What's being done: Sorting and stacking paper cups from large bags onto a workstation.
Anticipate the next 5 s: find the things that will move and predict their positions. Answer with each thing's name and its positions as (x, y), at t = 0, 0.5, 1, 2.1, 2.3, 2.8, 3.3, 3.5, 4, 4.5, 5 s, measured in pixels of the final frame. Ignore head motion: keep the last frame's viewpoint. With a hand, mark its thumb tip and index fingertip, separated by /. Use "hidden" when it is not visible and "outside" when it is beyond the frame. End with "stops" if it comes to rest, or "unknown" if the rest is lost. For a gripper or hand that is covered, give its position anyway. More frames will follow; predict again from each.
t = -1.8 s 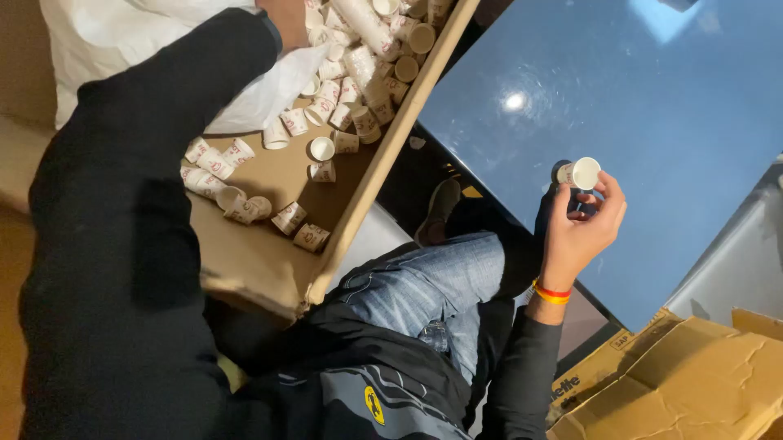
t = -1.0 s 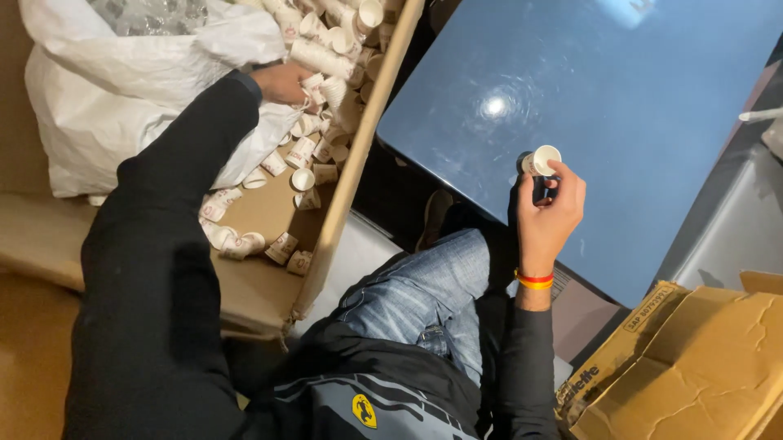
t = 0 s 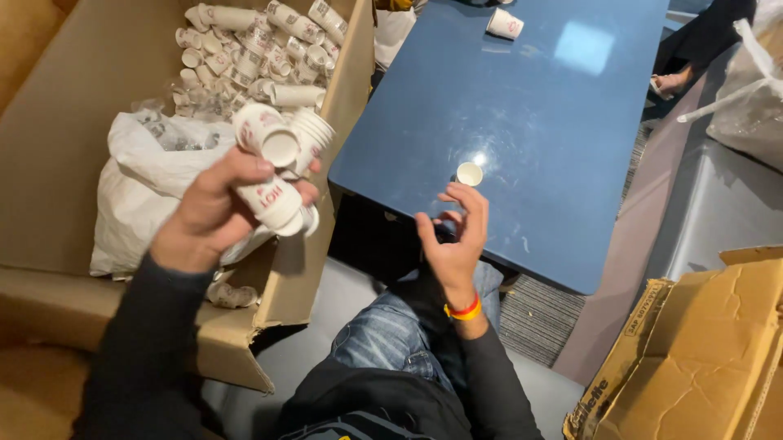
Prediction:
bunch of paper cups: (281, 165) (417, 310) (396, 316) (402, 287) stops
white paper cup: hidden hidden hidden hidden (420, 262) (477, 192) hidden hidden hidden hidden hidden
white paper cup: hidden hidden hidden hidden hidden hidden hidden hidden (424, 275) (503, 189) (487, 190)
left hand: (279, 170)/(310, 153) (401, 315)/(435, 300) (382, 332)/(427, 312) (386, 296)/(426, 280) (385, 298)/(426, 275) (385, 297)/(424, 278) (385, 298)/(427, 283) (383, 292)/(423, 276) (388, 299)/(426, 284) (387, 301)/(431, 291) (384, 298)/(425, 284)
right hand: (420, 214)/(449, 187) (445, 299)/(436, 292) (442, 302)/(441, 296) (438, 267)/(436, 252) (441, 264)/(439, 260) (482, 203)/(484, 197) (453, 220)/(476, 180) (449, 251)/(453, 227) (434, 292)/(430, 280) (502, 206)/(507, 197) (479, 204)/(488, 199)

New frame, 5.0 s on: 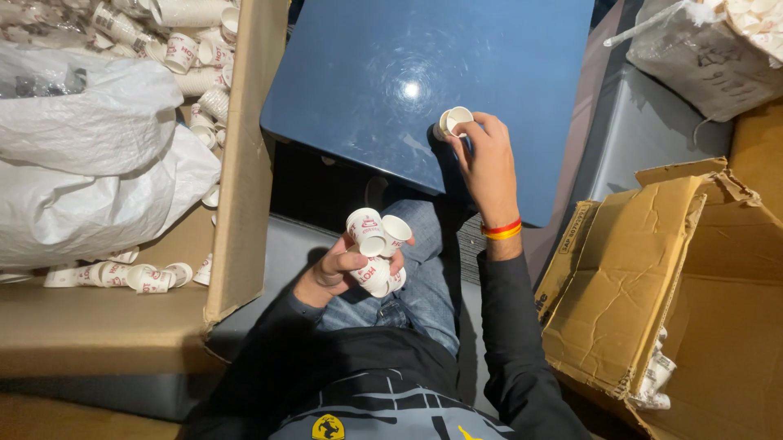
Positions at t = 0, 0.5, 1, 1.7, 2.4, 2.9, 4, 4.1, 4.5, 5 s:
bunch of paper cups: (377, 249) (376, 250) (371, 245) (380, 254) (383, 247) (376, 238) (381, 238) (380, 237) (379, 233) (362, 226)
white paper cup: hidden hidden (391, 228) (464, 127) hidden hidden hidden hidden hidden hidden
white paper cup: hidden hidden hidden hidden hidden (410, 229) (457, 120) (455, 116) hidden hidden
white paper cup: hidden hidden hidden hidden hidden hidden hidden hidden (394, 222) (446, 177)
left hand: (362, 261)/(401, 237) (363, 260)/(401, 237) (358, 254)/(398, 226) (366, 256)/(401, 247) (388, 237)/(399, 234) (370, 219)/(380, 224) (370, 219)/(381, 223) (370, 219)/(379, 223) (366, 216)/(379, 218) (351, 207)/(363, 211)
right hand: (449, 138)/(459, 131) (457, 141)/(464, 137) (419, 225)/(421, 198) (472, 140)/(479, 133) (394, 242)/(385, 208) (412, 247)/(402, 195) (450, 141)/(457, 131) (450, 137)/(456, 127) (431, 161)/(445, 137) (436, 185)/(437, 148)

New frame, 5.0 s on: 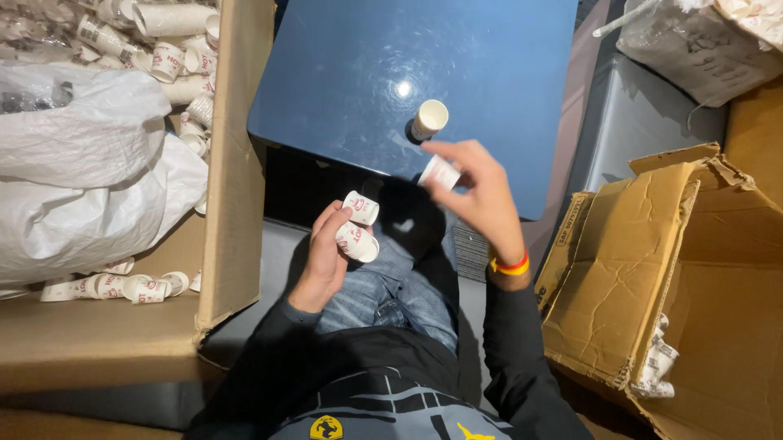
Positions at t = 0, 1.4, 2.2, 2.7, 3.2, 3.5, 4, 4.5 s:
bunch of paper cups: (358, 227) (363, 255) (346, 230) (379, 242) (368, 235) (366, 232) (362, 222) (357, 220)
white paper cup: (360, 208) (406, 174) hidden hidden hidden hidden hidden hidden
white paper cup: hidden hidden hidden hidden (387, 230) (453, 113) hidden hidden
left hand: (347, 209)/(359, 213) (357, 219)/(367, 218) (304, 198)/(330, 216) (380, 251)/(381, 228) (384, 243)/(381, 216) (375, 236)/(377, 210) (367, 224)/(370, 200) (363, 222)/(364, 196)
right hand: (430, 183)/(429, 146) (404, 192)/(403, 157) (368, 262)/(374, 220) (400, 250)/(403, 221) (399, 248)/(399, 237) (459, 134)/(465, 125) (388, 234)/(384, 219) (395, 215)/(393, 205)

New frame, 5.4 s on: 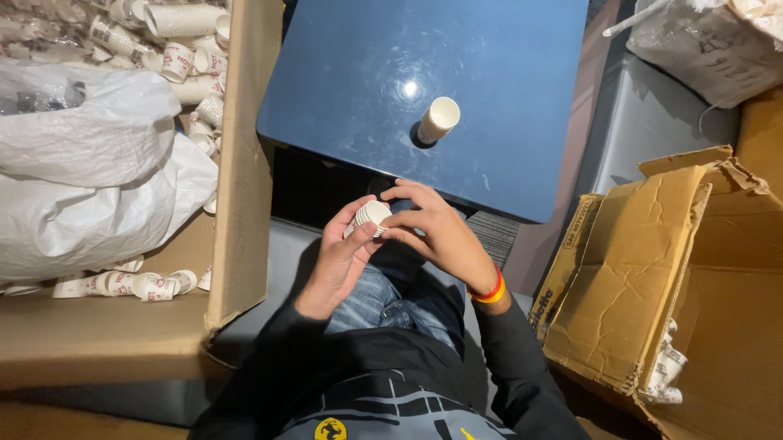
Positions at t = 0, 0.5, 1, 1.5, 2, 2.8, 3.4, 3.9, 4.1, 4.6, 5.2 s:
bunch of paper cups: (367, 220) (368, 222) (370, 222) (366, 224) (371, 222) (370, 224) (373, 224) (386, 234) (378, 230) (378, 227) hidden
white paper cup: hidden hidden hidden hidden hidden hidden hidden (391, 228) (442, 152) (452, 102) hidden
left hand: (370, 224)/(374, 198) (364, 218)/(374, 196) (368, 222)/(376, 200) (370, 227)/(375, 200) (363, 219)/(375, 197) (369, 221)/(377, 199) (366, 218)/(381, 199) (380, 233)/(392, 205) (373, 227)/(387, 206) (368, 225)/(386, 204) (359, 215)/(377, 193)
right hand: (387, 239)/(383, 227) (469, 115)/(473, 105) (388, 238)/(385, 224) (386, 240)/(383, 219) (478, 112)/(480, 103) (457, 144)/(462, 132) (432, 158)/(445, 125) (398, 256)/(398, 243) (444, 171)/(448, 162) (438, 134)/(459, 107) (405, 216)/(407, 203)

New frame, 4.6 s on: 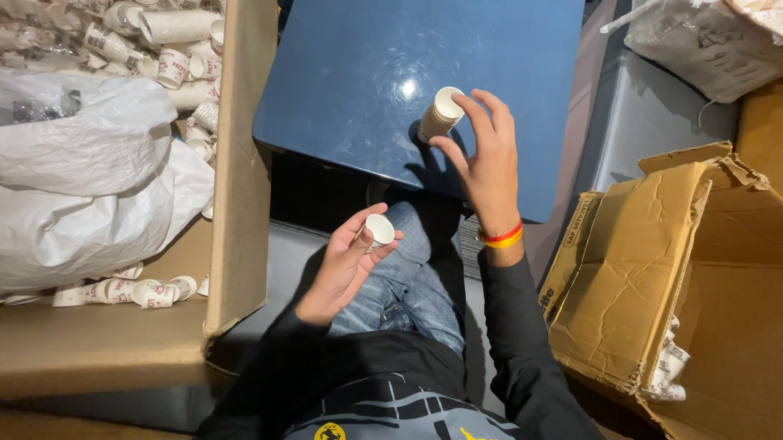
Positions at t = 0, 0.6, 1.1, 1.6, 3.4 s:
white paper cup: hidden (394, 201) (447, 108) hidden hidden
white woven sack: (93, 178) (93, 178) (93, 178) (78, 187) (92, 163)
left hand: (367, 230)/(385, 207) (357, 220)/(375, 196) (329, 362)/(334, 321) (55, 177)/(40, 192) unknown
right hand: (435, 137)/(455, 109) (403, 221)/(405, 207) (438, 122)/(456, 97) (481, 129)/(494, 121) (474, 139)/(485, 135)

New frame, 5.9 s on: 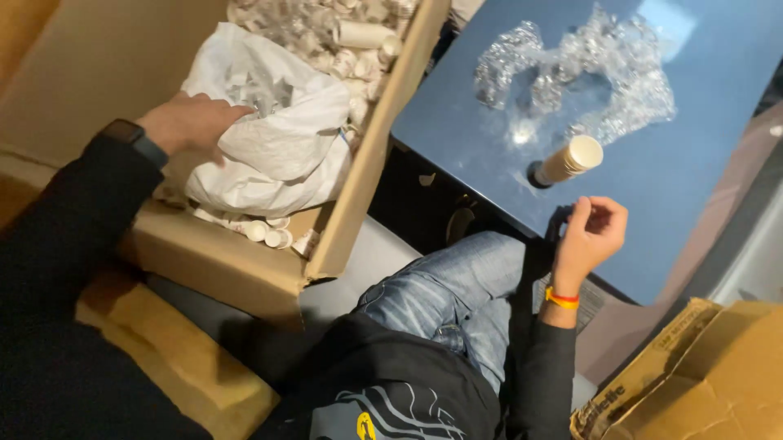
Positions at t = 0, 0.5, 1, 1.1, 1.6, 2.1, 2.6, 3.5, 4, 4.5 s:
white woven sack: (269, 125) (259, 136) (251, 146) stops
bunch of paper cups: hidden hidden hidden hidden (284, 234) (279, 158) (349, 162) (503, 284) (478, 256) (466, 244)
white paper cup: hidden hidden hidden hidden hidden hidden hidden (504, 313) (482, 281) (489, 264)
right hand: (585, 197)/(592, 199) (607, 193)/(611, 195) (615, 203)/(619, 201) (619, 203)/(623, 201) (623, 198)/(629, 196) (609, 205)/(617, 209) (454, 285)/(531, 241) (471, 298)/(513, 287) (474, 300)/(479, 287) (496, 285)/(499, 272)

